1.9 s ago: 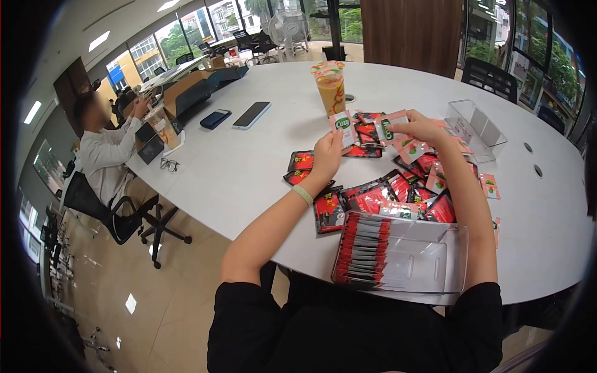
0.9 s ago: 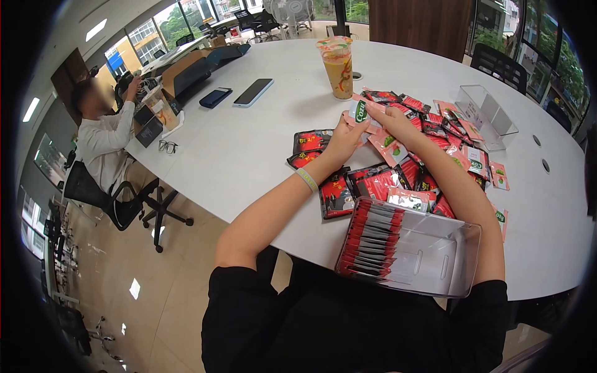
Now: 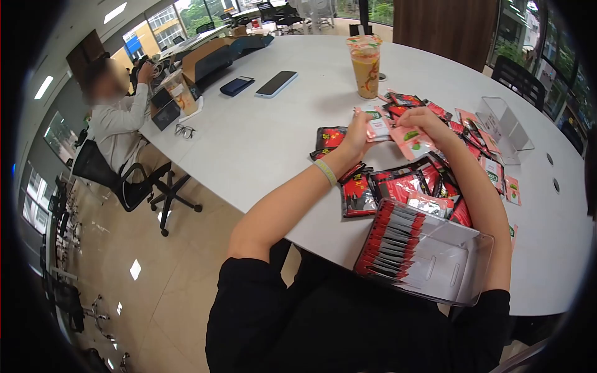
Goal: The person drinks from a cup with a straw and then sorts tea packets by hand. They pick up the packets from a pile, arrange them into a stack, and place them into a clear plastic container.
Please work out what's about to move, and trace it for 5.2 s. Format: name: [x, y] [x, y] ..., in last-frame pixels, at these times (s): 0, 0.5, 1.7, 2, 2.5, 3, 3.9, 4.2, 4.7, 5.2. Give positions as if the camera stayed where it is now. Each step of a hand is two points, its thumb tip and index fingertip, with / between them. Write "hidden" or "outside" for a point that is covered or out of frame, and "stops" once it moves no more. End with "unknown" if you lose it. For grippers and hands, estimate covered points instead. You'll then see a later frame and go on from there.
stack of pink Cozy tea packets: [375, 124] [374, 120] [347, 114] [348, 115] [357, 116] [361, 115] [387, 125] [391, 135] [387, 135] [386, 128]
left hand: [370, 115]/[381, 114] [362, 93]/[382, 108] [336, 88]/[340, 95] [348, 93]/[349, 97] [362, 98]/[354, 103] [367, 100]/[357, 95] [393, 135]/[378, 95] [399, 153]/[390, 105] [401, 151]/[397, 121] [400, 140]/[390, 112]
right hand: [404, 114]/[399, 118] [388, 120]/[387, 113] [410, 121]/[421, 122] [395, 116]/[398, 111] [398, 112]/[398, 102] [391, 138]/[386, 123] [404, 118]/[400, 107] [402, 111]/[393, 114] [455, 114]/[465, 111] [458, 117]/[459, 117]

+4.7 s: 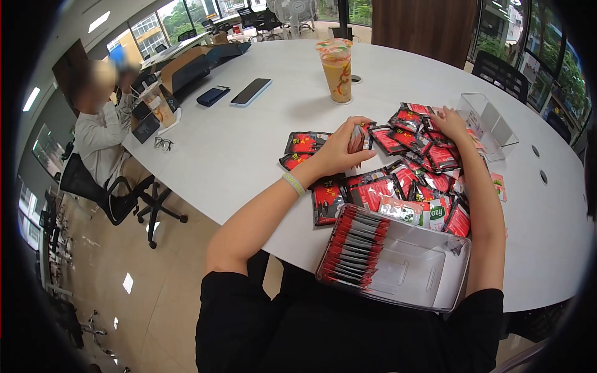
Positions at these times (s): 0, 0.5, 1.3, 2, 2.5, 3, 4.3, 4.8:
stack of pink Cozy tea packets: [358, 139] [356, 133] [357, 144] [349, 135] [354, 137] [361, 127] [362, 140] [361, 139]
left hand: [372, 155]/[368, 124] [371, 144]/[360, 116] [359, 119]/[371, 116] [351, 113]/[356, 106] [351, 113]/[350, 106] [362, 124]/[355, 104] [364, 124]/[373, 121] [369, 130]/[379, 127]
right hand: [433, 112]/[443, 109] [435, 115]/[438, 115] [374, 128]/[373, 127] [425, 115]/[432, 109] [423, 119]/[418, 111] [370, 132]/[368, 119] [359, 169]/[357, 98] [358, 165]/[362, 96]

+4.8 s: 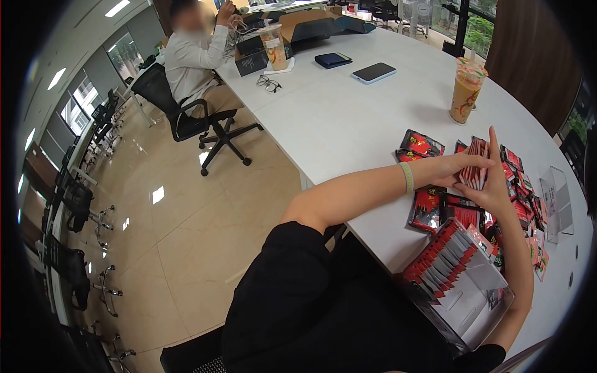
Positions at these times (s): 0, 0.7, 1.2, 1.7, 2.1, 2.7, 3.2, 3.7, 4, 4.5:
stack of pink Cozy tea packets: [476, 165] [474, 165] [484, 160] [488, 174] [520, 202] [467, 274] [474, 270] stops
left hand: [488, 162]/[492, 162] [490, 171]/[486, 148] [490, 174]/[494, 151] [487, 187]/[480, 150] [498, 169]/[494, 148] [497, 193]/[504, 197] [494, 197]/[503, 198] [493, 197]/[503, 198] stops
right hand: [462, 187]/[491, 128] [464, 186]/[491, 131] [470, 179]/[502, 126] [489, 199]/[487, 163] [514, 231]/[520, 199] [476, 292]/[484, 274] [475, 289]/[498, 240] [471, 290]/[495, 239] [472, 285]/[493, 239] [474, 285]/[491, 236]

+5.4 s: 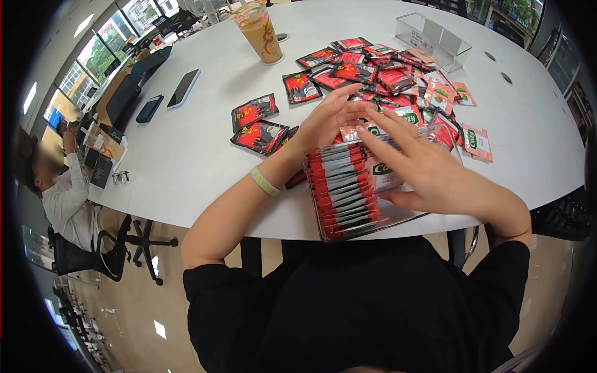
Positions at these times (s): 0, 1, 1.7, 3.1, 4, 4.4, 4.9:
stack of red Cozy tea packets: hidden hidden [417, 91] [320, 82] [344, 80] [352, 94] [335, 87]
left hand: [340, 97]/[361, 88] [341, 96]/[360, 89] [347, 97]/[353, 84] [340, 96]/[309, 69] [347, 94]/[341, 89] [347, 98]/[345, 94] [347, 92]/[353, 88]
right hand: [398, 190]/[370, 133] [417, 184]/[424, 172] [429, 103]/[415, 86] [414, 83]/[411, 80] [397, 116]/[404, 107] [387, 92]/[390, 90] [399, 126]/[393, 96]

